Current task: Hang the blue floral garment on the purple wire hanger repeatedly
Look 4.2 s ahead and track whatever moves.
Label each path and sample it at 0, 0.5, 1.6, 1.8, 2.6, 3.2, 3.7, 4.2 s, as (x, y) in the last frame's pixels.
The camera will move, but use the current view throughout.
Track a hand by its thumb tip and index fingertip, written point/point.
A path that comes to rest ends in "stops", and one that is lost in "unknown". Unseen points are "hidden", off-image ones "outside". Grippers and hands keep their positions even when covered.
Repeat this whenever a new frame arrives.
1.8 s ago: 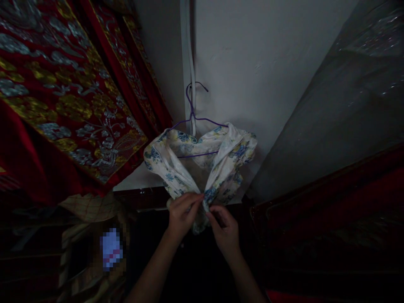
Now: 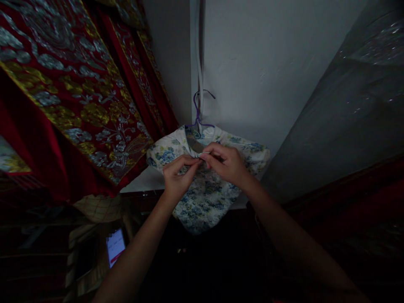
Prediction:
white and blue floral garment: (205, 185) (205, 185) (218, 178) (221, 177) (197, 183) (178, 216) (219, 236) (218, 250)
left hand: (200, 162)/(199, 165) (199, 158)/(202, 160) (181, 142)/(177, 133) (174, 141)/(177, 139) (160, 146)/(165, 147) (157, 192)/(160, 193) (204, 250)/(218, 237) (204, 240)/(202, 245)
right hand: (201, 156)/(203, 160) (200, 139)/(203, 147) (299, 138)/(297, 151) (292, 131)/(294, 142) (227, 182)/(230, 185) (193, 201)/(192, 206) (198, 204)/(196, 202) (228, 242)/(233, 242)

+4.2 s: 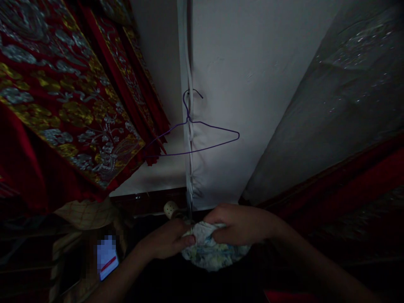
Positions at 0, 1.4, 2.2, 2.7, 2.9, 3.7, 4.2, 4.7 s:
white and blue floral garment: (210, 248) (204, 219) (190, 198) (193, 186) (189, 188) (200, 179) (199, 174) (188, 203)
purple wire hanger: (191, 133) (191, 133) (191, 133) (191, 133) (191, 133) (191, 133) (191, 133) (141, 149)
left hand: (196, 240)/(196, 244) (174, 234)/(173, 228) (164, 205)/(167, 201) (157, 162)/(162, 162) (156, 143)/(162, 132) (166, 126)/(161, 138) (164, 142)/(157, 151) (153, 136)/(157, 149)
right hand: (219, 239)/(225, 239) (222, 205)/(214, 191) (210, 154)/(209, 158) (216, 160)/(220, 169) (215, 163)/(210, 162) unknown

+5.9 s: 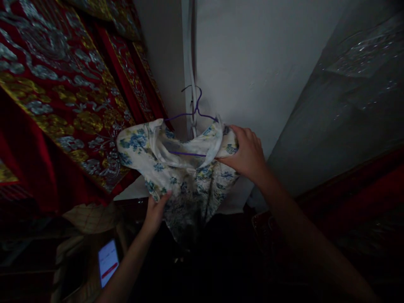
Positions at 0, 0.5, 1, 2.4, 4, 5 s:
white and blue floral garment: (183, 181) (187, 186) (188, 193) (196, 179) (197, 224) (205, 195)
purple wire hanger: (194, 122) (201, 134) stops
left hand: (169, 192)/(167, 187) (182, 213)/(184, 209) (173, 215)/(172, 211) (206, 207)/(210, 202) (176, 202)/(176, 204) (183, 214)/(185, 212)
right hand: (215, 156)/(226, 128) (224, 199)/(217, 206) (210, 207)/(212, 221) (212, 148)/(208, 158) (205, 213)/(207, 227) (225, 161)/(221, 152)

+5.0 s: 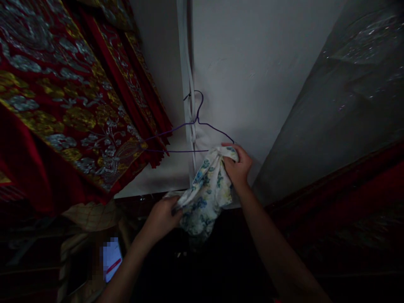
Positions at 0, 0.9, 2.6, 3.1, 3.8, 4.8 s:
white and blue floral garment: (205, 192) (200, 199) (207, 180) (201, 230) (183, 203) (201, 174)
purple wire hanger: (193, 133) (193, 133) (193, 133) (181, 153) (156, 153) (191, 128)
left hand: (184, 211)/(186, 209) (163, 173)/(162, 174) (161, 137)/(161, 138) (185, 151)/(198, 154) (143, 147)/(141, 149) (201, 219)/(199, 218)
right hand: (225, 156)/(221, 147) (220, 171)/(217, 168) (258, 146)/(257, 155) unknown

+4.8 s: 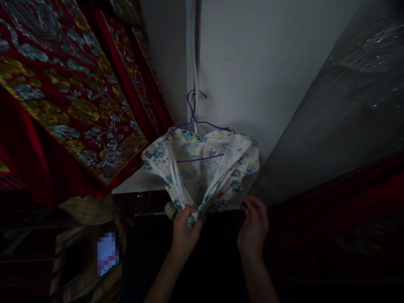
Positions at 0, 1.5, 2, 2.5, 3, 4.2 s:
white and blue floral garment: (201, 173) (188, 176) (192, 173) (190, 181) (194, 177) (199, 210)
left hand: (198, 217)/(197, 216) (198, 218)/(201, 222) (196, 199)/(200, 200) (179, 139)/(182, 139) (158, 191)/(157, 192) (213, 229)/(223, 228)
right hand: (247, 198)/(247, 196) (203, 199)/(203, 210) (199, 139)/(197, 148) (197, 155)/(198, 165) (196, 188)/(199, 200) (219, 194)/(197, 210)

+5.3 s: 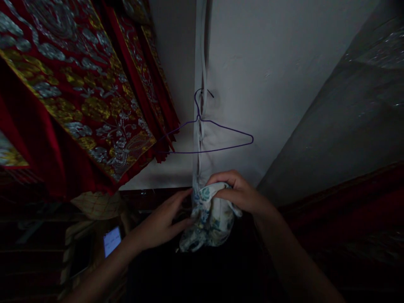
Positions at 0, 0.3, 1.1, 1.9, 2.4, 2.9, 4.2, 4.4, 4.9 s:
white and blue floral garment: (210, 216) (211, 214) (200, 196) (207, 186) (212, 171) (208, 179) (199, 183) (198, 170) (192, 186)
purple wire hanger: (201, 131) (201, 131) (201, 131) (201, 131) (201, 131) (201, 131) (218, 133) (211, 111) (208, 129)
right hand: (212, 193)/(208, 193) (220, 184)/(216, 184) (226, 161)/(226, 165) (243, 150)/(253, 130) (261, 130)/(254, 140) (270, 132)/(244, 139) (237, 169)/(251, 149) (235, 149)/(250, 126) (228, 192)/(224, 190)

